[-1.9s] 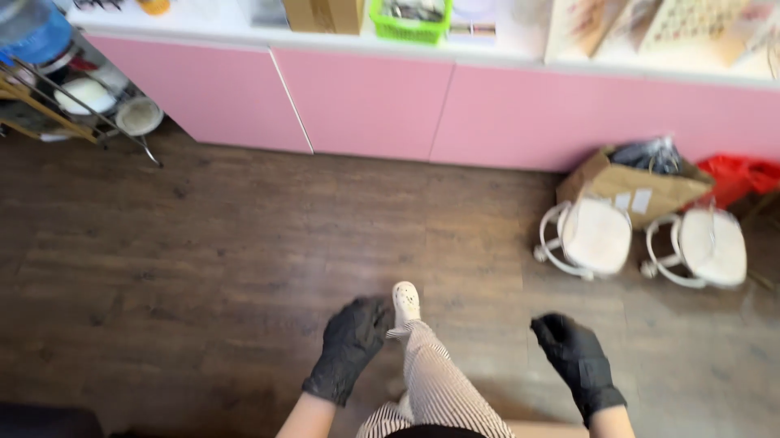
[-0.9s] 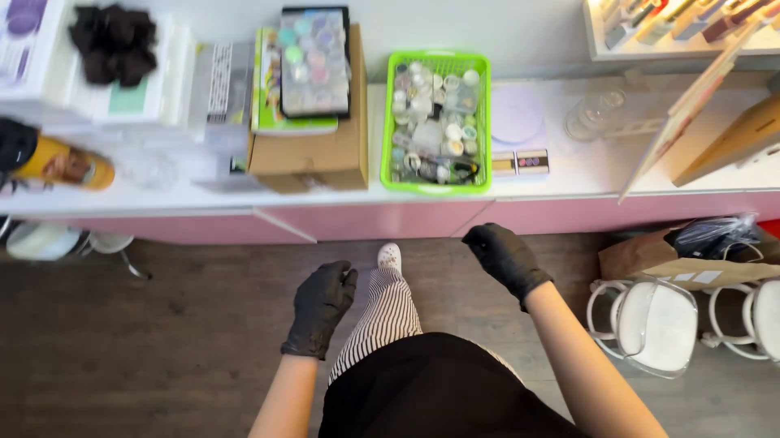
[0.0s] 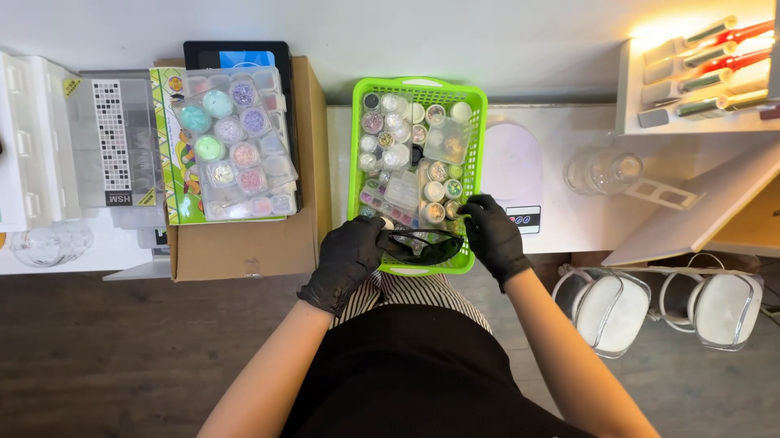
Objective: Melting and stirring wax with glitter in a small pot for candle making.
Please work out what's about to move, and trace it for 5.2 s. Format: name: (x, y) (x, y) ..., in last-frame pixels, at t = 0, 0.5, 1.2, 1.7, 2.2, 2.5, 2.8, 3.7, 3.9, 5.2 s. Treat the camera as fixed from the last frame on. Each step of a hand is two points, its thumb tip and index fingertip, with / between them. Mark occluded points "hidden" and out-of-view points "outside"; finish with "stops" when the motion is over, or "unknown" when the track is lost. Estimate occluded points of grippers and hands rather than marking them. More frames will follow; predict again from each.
small clear jar of silver glitter: (452, 209) (449, 233) (475, 296) outside outside outside outside outside outside outside
small clear jar lid: (452, 208) (449, 232) (475, 295) outside outside outside outside outside outside outside
left hand: (384, 238)/(383, 232) (376, 251)/(370, 238) (451, 286)/(478, 276) (606, 423)/outside outside outside outside outside outside outside
right hand: (464, 224)/(461, 212) (446, 244)/(451, 216) (465, 328)/(489, 263) outside outside outside outside outside outside outside

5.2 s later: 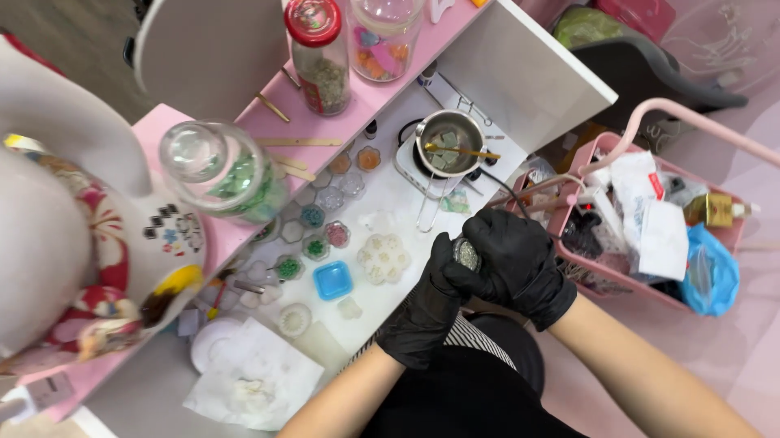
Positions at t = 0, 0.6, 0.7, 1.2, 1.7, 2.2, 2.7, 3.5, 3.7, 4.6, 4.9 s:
small clear jar of silver glitter: (464, 254) (523, 192) (522, 193) (522, 188) (521, 183) (507, 168) (498, 184) (488, 180) (477, 179) (451, 170) (451, 167)
small clear jar lid: (466, 253) (524, 191) (523, 192) (522, 187) (522, 182) (507, 166) (498, 183) (488, 179) (478, 178) (481, 131) (490, 126)
left hand: (461, 275)/(448, 243) (495, 182)/(531, 193) (491, 179)/(526, 183) (486, 180)/(491, 184) (492, 166)/(519, 168) (513, 181)/(506, 170) (476, 176)/(504, 174) (509, 203)/(490, 174) (481, 197)/(466, 176) (436, 161)/(460, 174) (458, 171)/(445, 162)
right hand: (448, 268)/(473, 241) (526, 208)/(530, 174) (526, 204)/(525, 169) (502, 160)/(510, 148) (533, 191)/(514, 157) (512, 188)/(503, 146) (509, 186)/(493, 165) (487, 192)/(467, 157) (484, 179)/(473, 151) (487, 148)/(474, 123) (500, 124)/(487, 120)

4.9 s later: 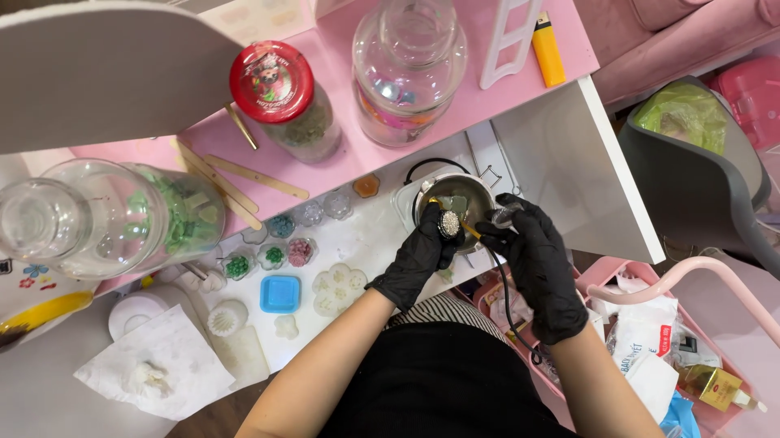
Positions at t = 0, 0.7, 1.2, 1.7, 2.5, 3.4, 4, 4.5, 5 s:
small clear jar of silver glitter: (448, 224) (449, 229) (449, 225) (454, 233) (451, 232) (451, 232) (457, 233) (468, 234) (468, 236)
small clear jar lid: (503, 215) (508, 230) (523, 224) (516, 224) (522, 223) (506, 221) (484, 230) (472, 232) (470, 234)
left hand: (454, 234)/(446, 214) (433, 211)/(466, 240) (431, 211)/(465, 240) (436, 219)/(468, 247) (433, 219)/(465, 248) (433, 213)/(464, 240) (473, 251)/(457, 215) (474, 247)/(460, 209) (466, 241)/(466, 220)
right hand: (514, 220)/(503, 204) (518, 238)/(515, 221) (516, 236)/(518, 223) (519, 231)/(519, 221) (525, 230)/(528, 214) (512, 228)/(520, 206) (480, 251)/(484, 209) (470, 256)/(467, 214) (472, 254)/(471, 217)

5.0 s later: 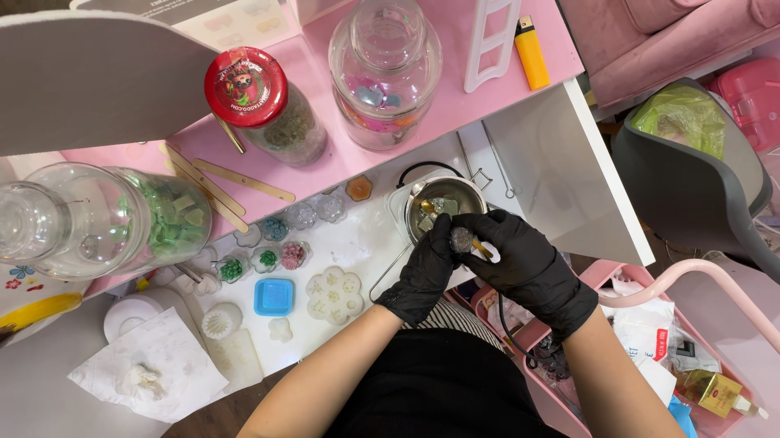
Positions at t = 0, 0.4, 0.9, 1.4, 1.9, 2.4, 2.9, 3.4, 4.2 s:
small clear jar of silver glitter: (461, 241) (463, 240) (464, 242) (464, 248) (418, 280) (249, 400) outside outside outside
small clear jar lid: (462, 240) (464, 239) (465, 241) (465, 247) (419, 279) (249, 398) outside outside outside
left hand: (459, 247)/(459, 226) (460, 246)/(460, 229) (463, 244)/(463, 233) (458, 253)/(457, 225) (414, 267)/(432, 260) (244, 365)/(284, 363) outside outside outside
right hand: (463, 259)/(462, 223) (462, 262)/(462, 227) (464, 269)/(463, 231) (464, 273)/(458, 236) (423, 307)/(402, 269) outside/(195, 422) outside outside outside

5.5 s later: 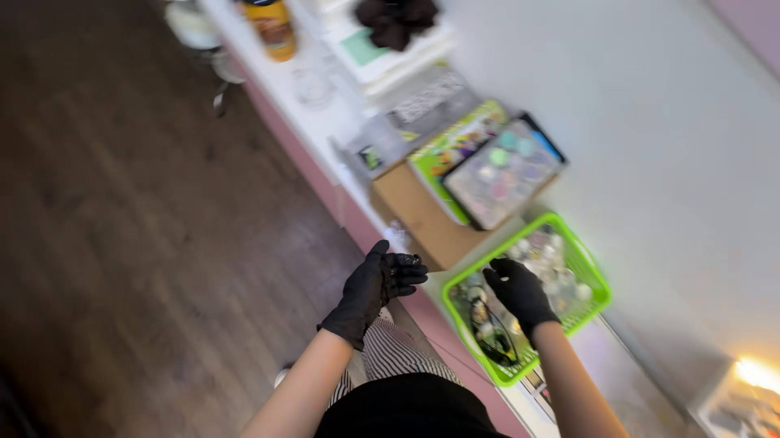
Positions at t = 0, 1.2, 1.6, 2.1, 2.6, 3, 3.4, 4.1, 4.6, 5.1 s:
left hand: (381, 244)/(410, 263) outside outside outside outside outside outside outside outside outside
right hand: (483, 276)/(490, 263) outside outside outside outside outside outside outside outside outside

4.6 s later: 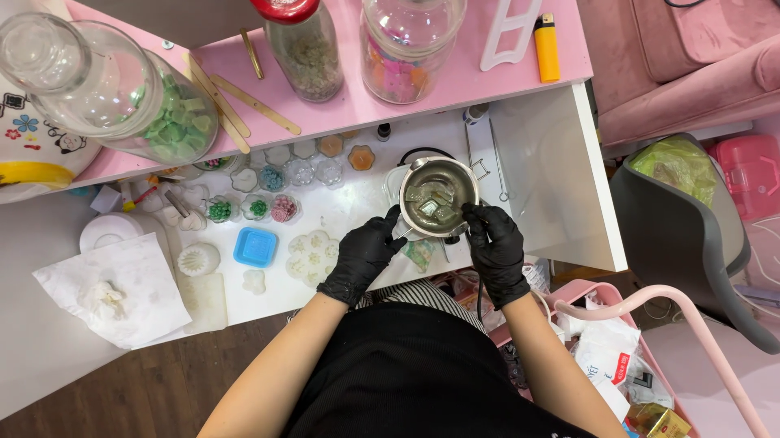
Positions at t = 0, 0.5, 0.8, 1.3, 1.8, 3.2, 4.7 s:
thin gold stirring spoon: (451, 212) (460, 208) (458, 202) (427, 207) (447, 204) (470, 205) (470, 203)
right hand: (475, 217)/(472, 205) (490, 203)/(481, 201) (482, 208)/(477, 200) (448, 220)/(445, 211) (463, 218)/(456, 206) (500, 203)/(492, 203) (500, 201)/(493, 201)

